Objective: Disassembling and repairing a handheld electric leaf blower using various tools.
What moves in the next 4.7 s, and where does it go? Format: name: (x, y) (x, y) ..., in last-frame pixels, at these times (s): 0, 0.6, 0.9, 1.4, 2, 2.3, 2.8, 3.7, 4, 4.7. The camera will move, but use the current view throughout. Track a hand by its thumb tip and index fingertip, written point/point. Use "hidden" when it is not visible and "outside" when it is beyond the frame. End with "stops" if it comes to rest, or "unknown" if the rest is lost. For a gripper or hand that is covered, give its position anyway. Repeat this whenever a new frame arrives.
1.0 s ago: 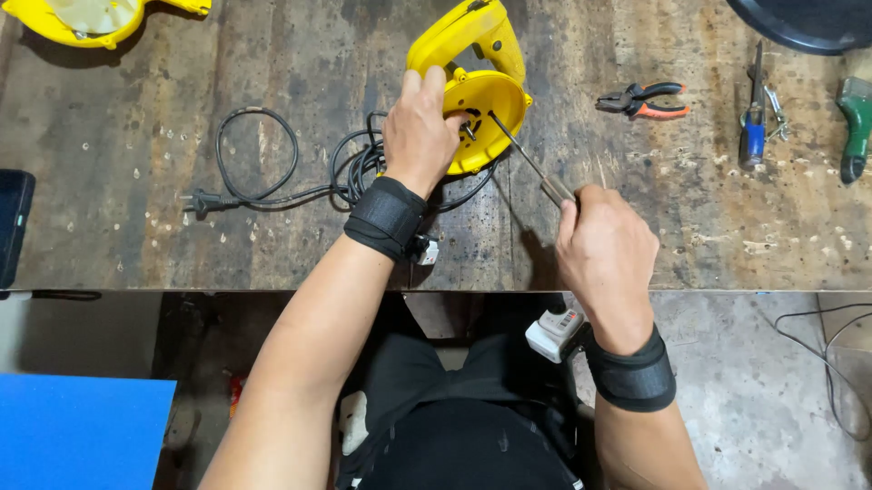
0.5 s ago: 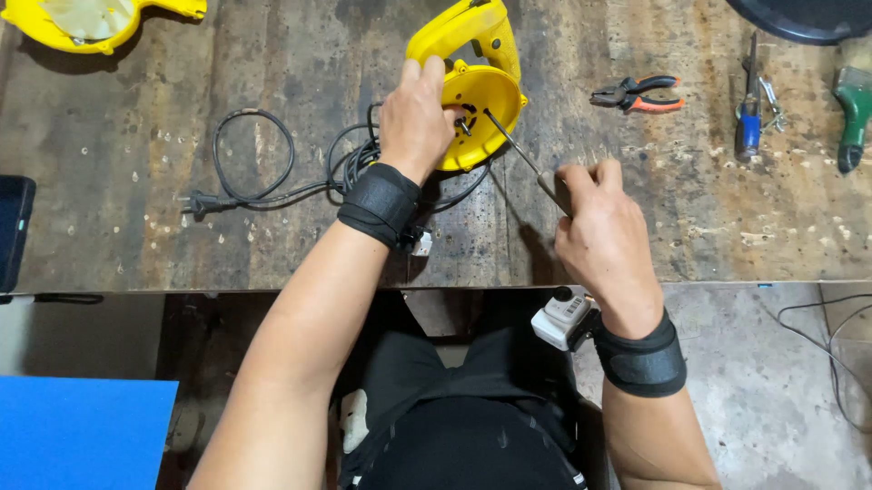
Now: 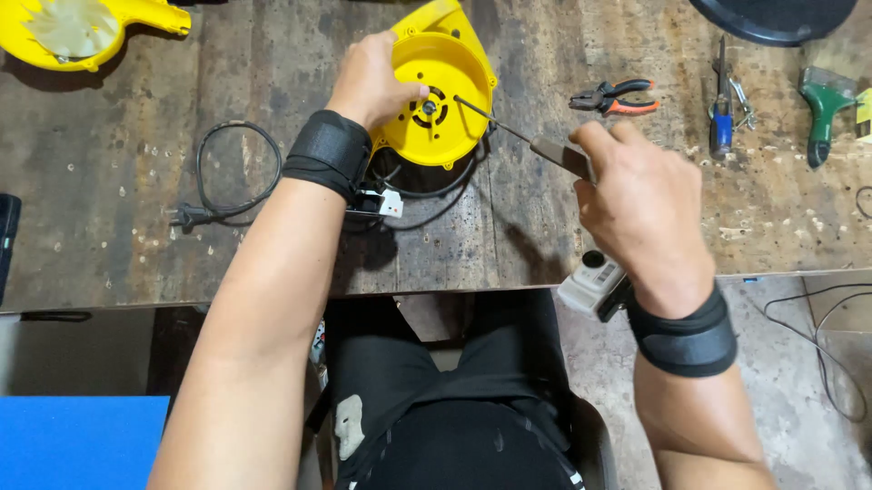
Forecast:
yellow leaf blower body: (433, 95) (433, 91) (431, 84) (431, 87) (433, 90) (432, 93) (441, 112) (438, 119) (436, 118) (424, 119)
long dark-handled screwdriver: (542, 147) (505, 34) outside (497, 5) (512, 15) (514, 15) (531, 60) (502, 39) (506, 50) (526, 59)
left hand: (424, 88)/(403, 54) (423, 85)/(401, 44) (424, 79)/(399, 37) (422, 81)/(399, 41) (424, 84)/(399, 44) (424, 87)/(402, 45) (434, 108)/(417, 63) (428, 112)/(409, 68) (428, 113)/(405, 68) (414, 116)/(386, 76)
right hand: (584, 178)/(584, 146) outside outside outside outside outside outside/(605, 3) outside outside outside

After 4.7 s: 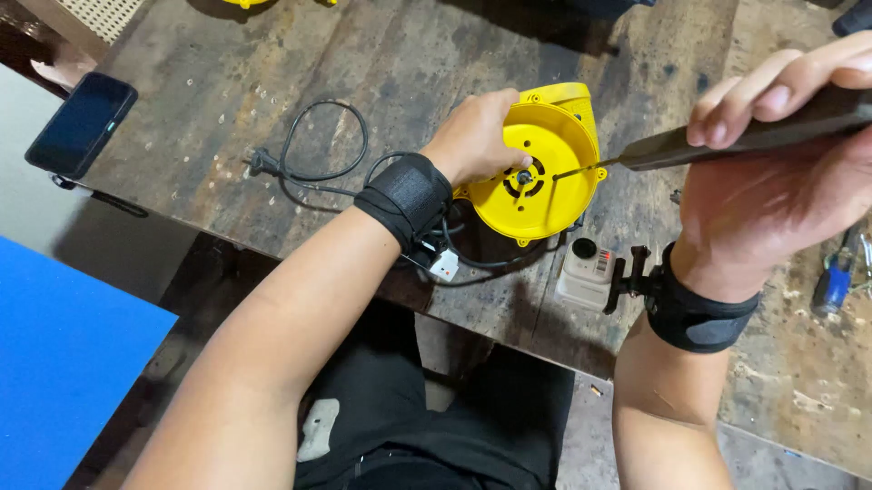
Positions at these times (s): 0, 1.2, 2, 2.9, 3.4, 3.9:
yellow leaf blower body: (533, 166) (542, 144) (534, 116) (548, 133) (552, 134) (557, 134)
long dark-handled screwdriver: (674, 147) (682, 106) (666, 73) (670, 106) hidden hidden
left hand: (525, 160)/(515, 116) (533, 134)/(524, 70) (491, 117)/(525, 24) (502, 140)/(558, 59) unknown
right hand: (850, 116)/(778, 86) (782, 132)/(766, 101) (853, 53)/(850, 11) (832, 91)/(772, 85) unknown

